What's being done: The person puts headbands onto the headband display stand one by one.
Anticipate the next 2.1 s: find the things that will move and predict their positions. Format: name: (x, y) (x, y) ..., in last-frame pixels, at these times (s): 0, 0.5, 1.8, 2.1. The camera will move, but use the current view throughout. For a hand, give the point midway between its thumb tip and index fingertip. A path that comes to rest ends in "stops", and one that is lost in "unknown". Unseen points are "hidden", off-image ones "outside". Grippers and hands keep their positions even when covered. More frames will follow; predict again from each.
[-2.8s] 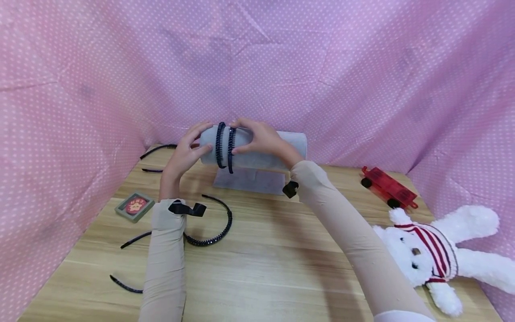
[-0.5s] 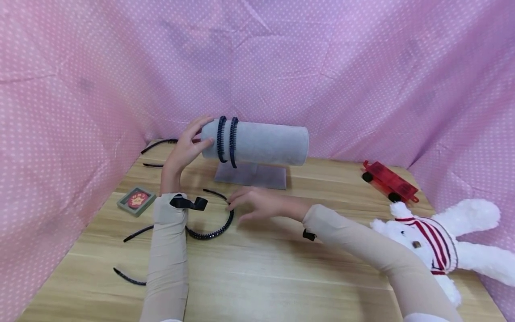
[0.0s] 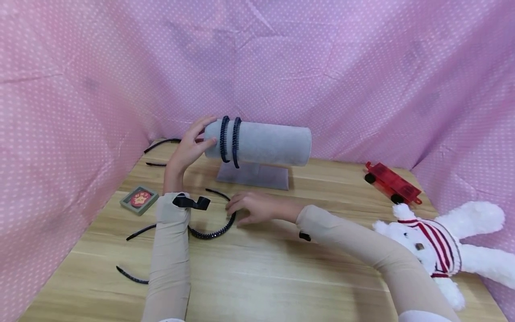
black toothed headband: (226, 228) (233, 232) (246, 204) (248, 200)
right hand: (229, 224) (237, 224) (254, 193) (258, 188)

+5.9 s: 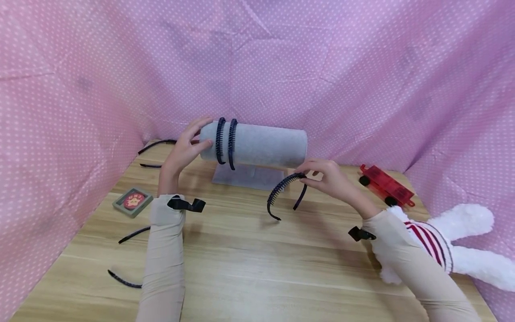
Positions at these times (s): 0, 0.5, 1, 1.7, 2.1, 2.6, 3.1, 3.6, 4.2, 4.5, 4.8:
black toothed headband: (284, 182) (299, 165) (304, 147) (300, 143) (296, 143) (294, 142) (299, 144) (300, 149) stops
right hand: (297, 177) (315, 159) (319, 139) (313, 134) (308, 133) (305, 129) (306, 130) (303, 136) (298, 140) stops

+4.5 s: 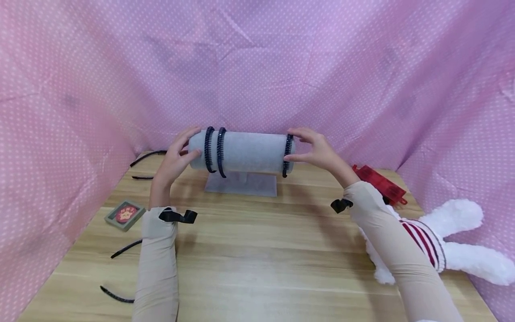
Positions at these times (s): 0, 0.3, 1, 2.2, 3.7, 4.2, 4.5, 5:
black toothed headband: (287, 154) (287, 153) (278, 154) (258, 153) (236, 153) (233, 152) stops
right hand: (285, 145) (285, 145) (275, 144) (254, 143) (232, 140) (228, 140) stops

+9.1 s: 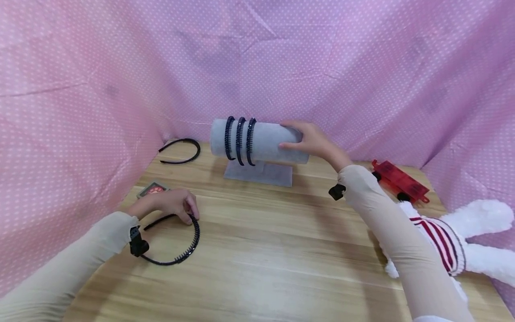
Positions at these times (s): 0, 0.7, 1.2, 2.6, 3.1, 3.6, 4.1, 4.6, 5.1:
black toothed headband: (194, 244) (214, 228) (218, 214) (178, 150) (184, 131) (192, 126) (192, 127) (201, 127) (210, 129)
left hand: (190, 224) (203, 208) (200, 199) (173, 156) (178, 139) (188, 135) (188, 135) (198, 134) (206, 133)

